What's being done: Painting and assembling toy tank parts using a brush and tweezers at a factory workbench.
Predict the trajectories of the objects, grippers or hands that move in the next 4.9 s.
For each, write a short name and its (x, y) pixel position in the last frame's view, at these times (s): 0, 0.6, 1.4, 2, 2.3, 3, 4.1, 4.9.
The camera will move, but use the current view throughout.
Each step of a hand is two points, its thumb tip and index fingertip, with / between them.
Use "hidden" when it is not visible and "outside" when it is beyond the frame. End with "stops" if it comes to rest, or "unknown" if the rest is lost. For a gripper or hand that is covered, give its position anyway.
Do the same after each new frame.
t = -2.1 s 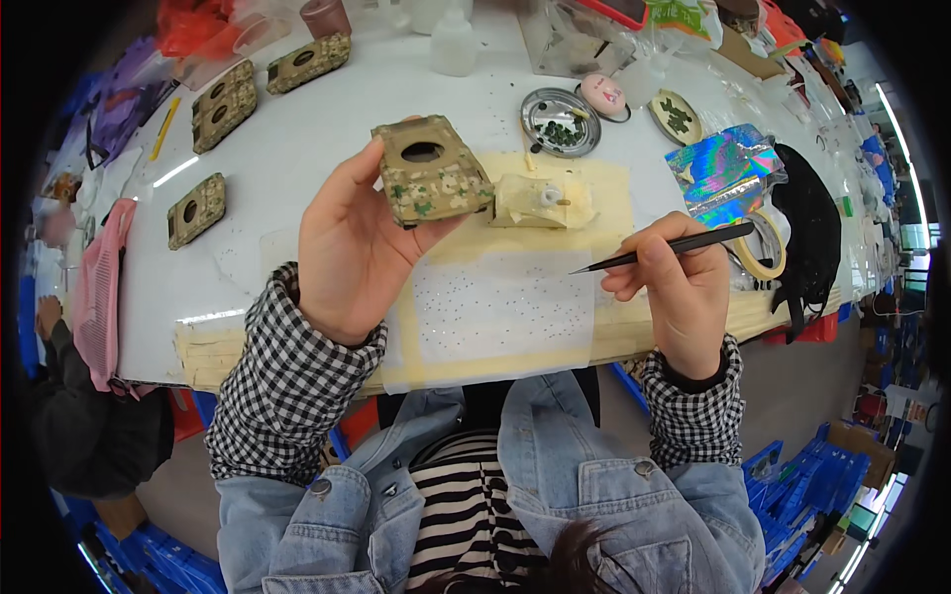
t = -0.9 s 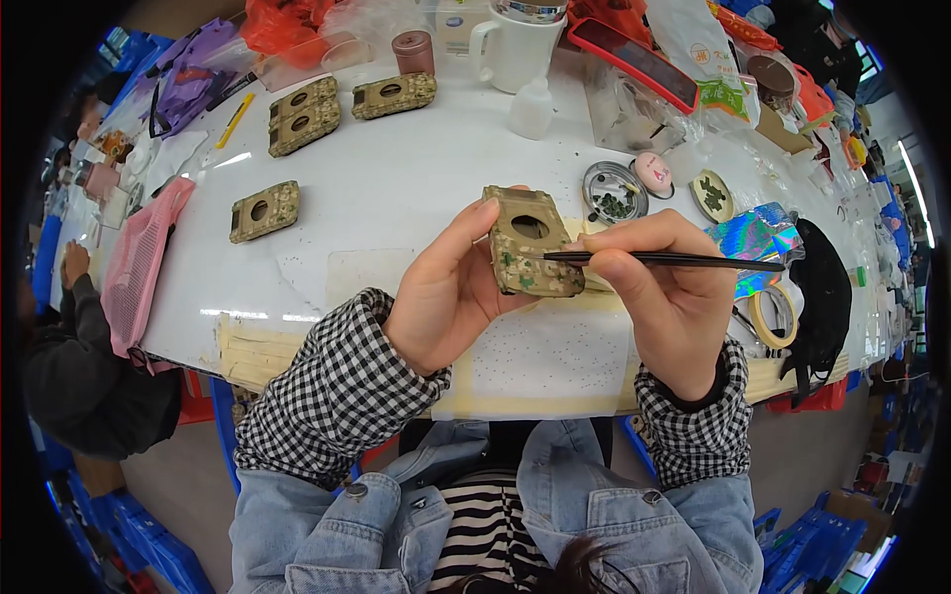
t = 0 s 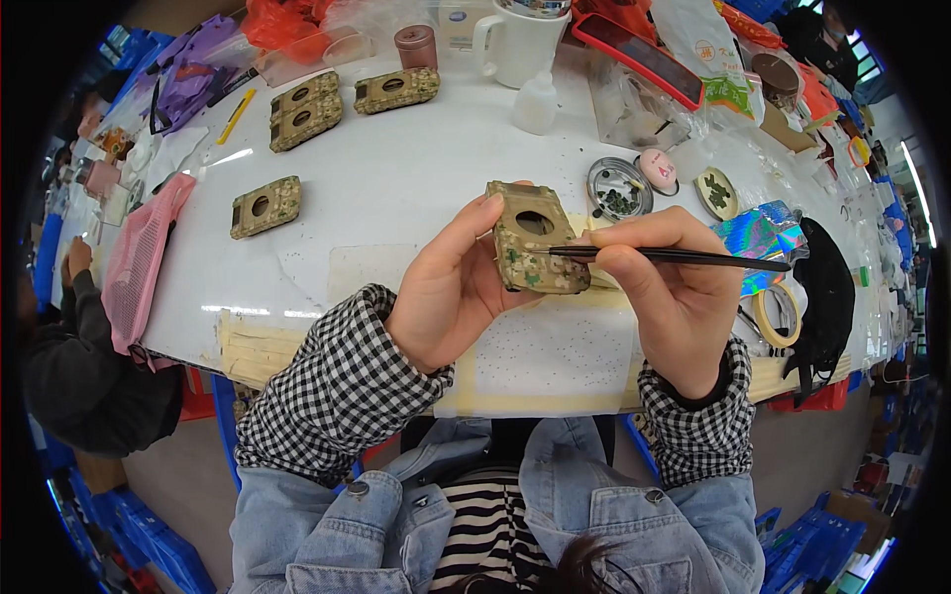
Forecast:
black tweezers: (663, 255) (662, 257) (662, 257) (663, 258) (664, 258) hidden (661, 257) (679, 307)

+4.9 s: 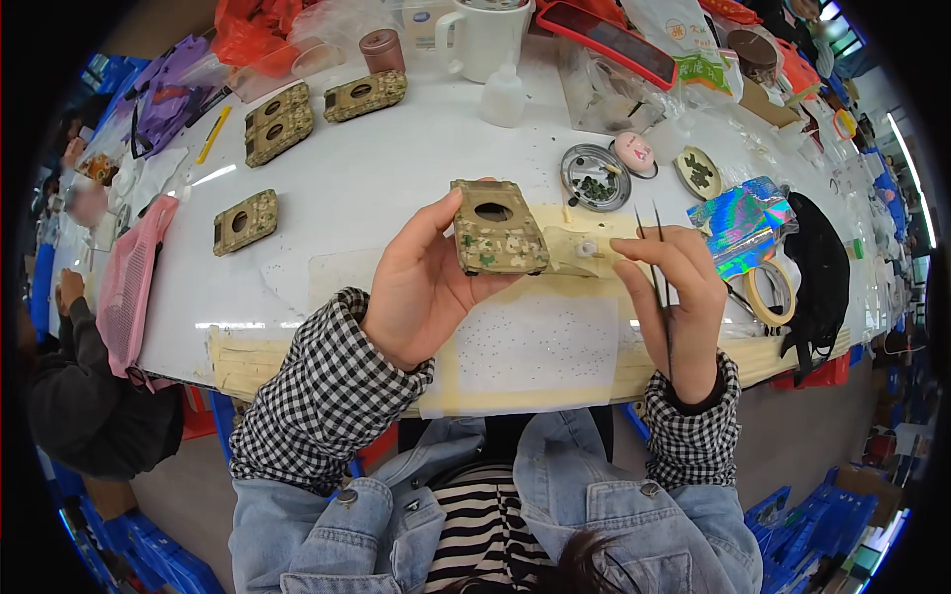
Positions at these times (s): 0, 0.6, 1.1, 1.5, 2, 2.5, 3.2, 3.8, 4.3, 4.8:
black tweezers: (660, 291) (700, 299) (638, 270) (636, 270) (669, 267) (637, 281) (659, 331) stops
glue needle with wooden handle: (611, 249) (647, 251) (573, 230) (571, 229) (612, 222) (598, 236) stops
right hand: (626, 264)/(631, 245) (636, 257)/(651, 233) (577, 230)/(582, 216) (573, 231)/(577, 218) (618, 223)/(615, 207) (608, 246)/(618, 224) (628, 337)/(621, 333) (623, 329)/(618, 331) unknown

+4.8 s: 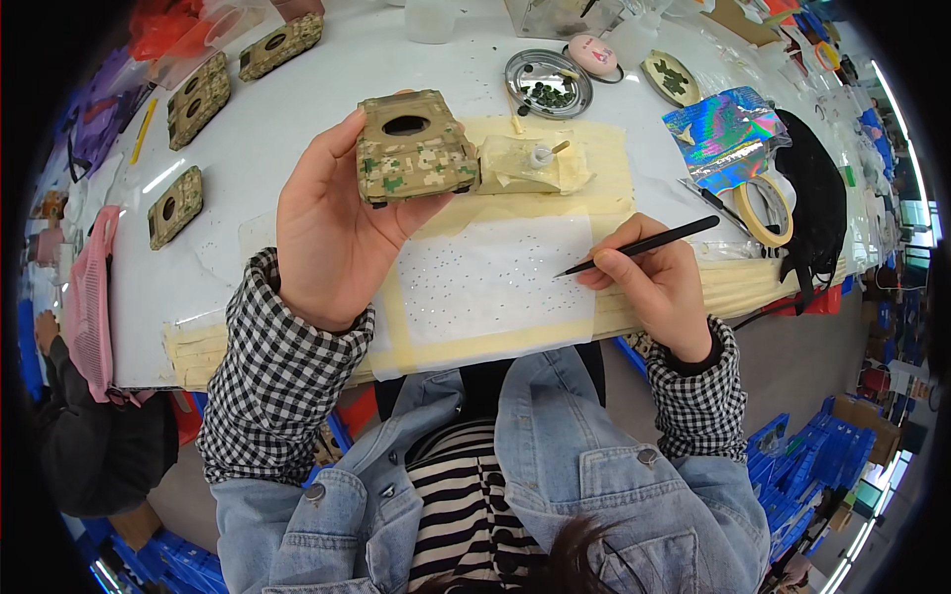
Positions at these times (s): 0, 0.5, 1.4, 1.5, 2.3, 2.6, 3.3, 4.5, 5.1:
camouflage toy tank hull: (414, 147) (414, 150) (419, 201) (419, 203) (401, 194) (396, 192) (410, 197) stops
black tweezers: (639, 247) (660, 306) (584, 333) (583, 331) (660, 177) (652, 166) (634, 156) stops
right hand: (602, 255)/(596, 258) (621, 305)/(642, 286) (533, 310)/(567, 302) (533, 305)/(564, 298) (635, 168)/(615, 152) (629, 148)/(611, 148) (612, 135)/(590, 146) stops

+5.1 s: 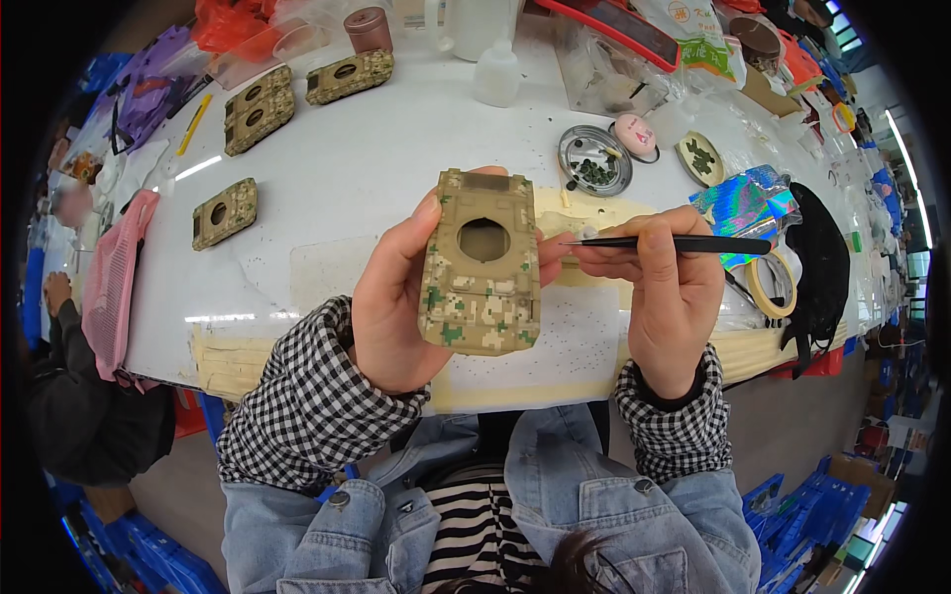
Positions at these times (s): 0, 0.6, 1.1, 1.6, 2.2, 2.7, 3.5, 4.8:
camouflage toy tank hull: (480, 261) (507, 242) stops
black tweezers: (666, 244) (674, 286) (666, 283) stops
left hand: (413, 193)/(515, 183) (443, 194)/(514, 184) stops
right hand: (654, 224)/(634, 232) (620, 286)/(624, 257) (605, 283)/(606, 260) (600, 286)/(603, 257) (601, 283)/(608, 255) (603, 283)/(606, 255) (596, 282)/(598, 254) (599, 276)/(600, 254)

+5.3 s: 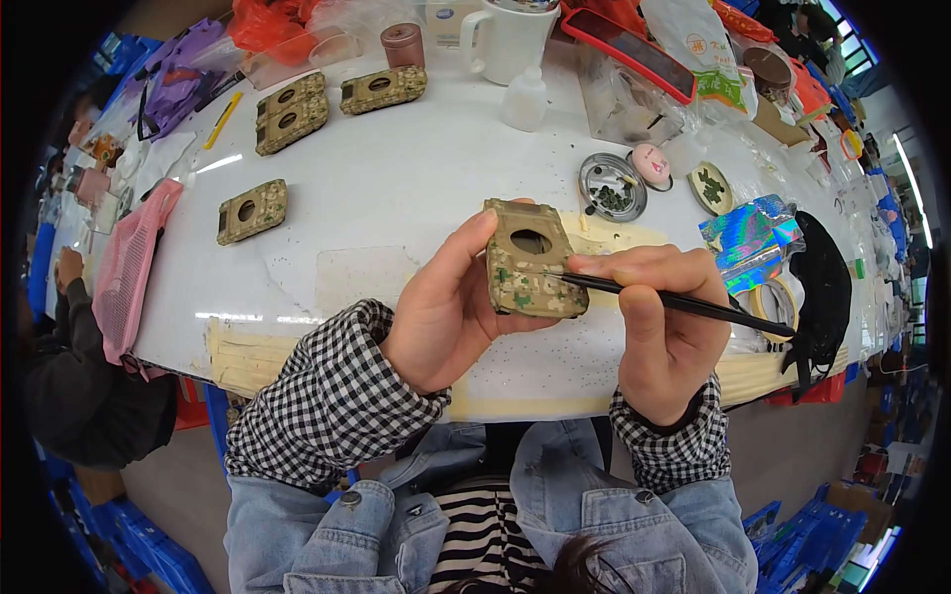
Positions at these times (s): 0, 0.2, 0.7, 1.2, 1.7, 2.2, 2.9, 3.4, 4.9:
camouflage toy tank hull: (533, 258) (535, 258) (534, 258) (533, 259) (531, 258) (525, 256) (527, 269) (533, 273) (505, 250)
black tweezers: (672, 300) (673, 298) (671, 299) (670, 300) (729, 305) (666, 292) (724, 317) (678, 308) (678, 354)
glue needle with wooden handle: hidden hidden hidden hidden (625, 254) (622, 253) (673, 284) (622, 289) (617, 250)
left hand: (479, 210)/(543, 212) (479, 212)/(543, 210) (479, 210)/(542, 210) (479, 210)/(542, 210) (478, 214)/(537, 210) (476, 215)/(531, 209) (484, 212)/(535, 200) (487, 216)/(538, 208) (455, 204)/(513, 194)
right hand: (617, 297)/(618, 273) (622, 295)/(623, 271) (621, 292)/(624, 274) (633, 286)/(630, 277) (706, 271)/(705, 250) (634, 263)/(642, 245) (672, 278)/(688, 268) (648, 279)/(641, 275) (641, 350)/(645, 324)

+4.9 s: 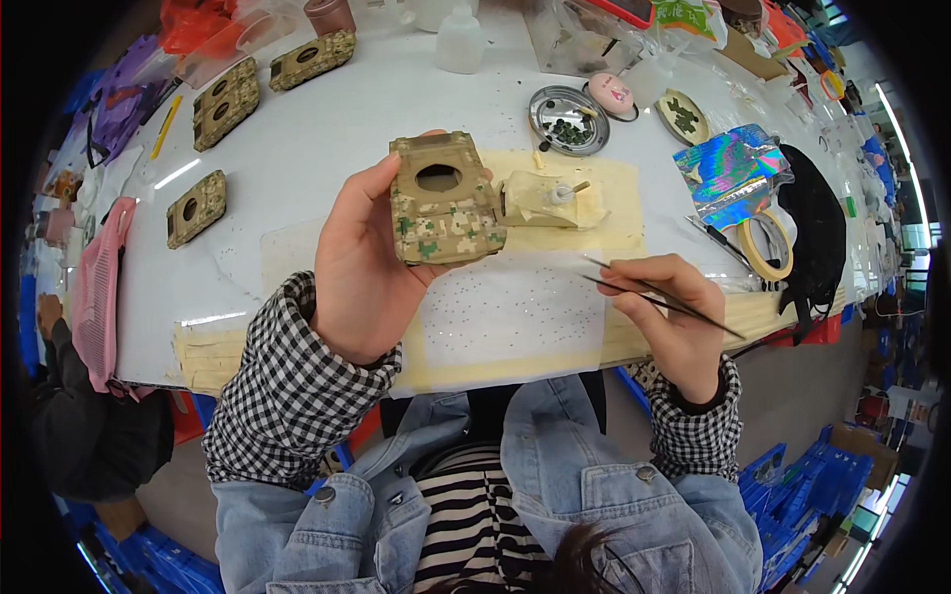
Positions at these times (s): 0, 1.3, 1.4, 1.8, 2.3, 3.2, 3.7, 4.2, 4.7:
camouflage toy tank hull: (444, 199) (444, 199) (443, 200) (443, 200) (446, 198) (467, 210) stops
black tweezers: (661, 297) (641, 282) (640, 283) (640, 283) (692, 263) (657, 208) stops
left hand: (380, 157)/(447, 137) (378, 158)/(449, 138) (378, 157)/(449, 138) (377, 156)/(446, 137) (383, 158)/(455, 141) (412, 159)/(483, 165) stops
right hand: (618, 295)/(620, 265) (603, 279)/(589, 283) (603, 279)/(589, 283) (604, 280)/(589, 284) (661, 253)/(637, 250) (570, 226)/(556, 203) unknown

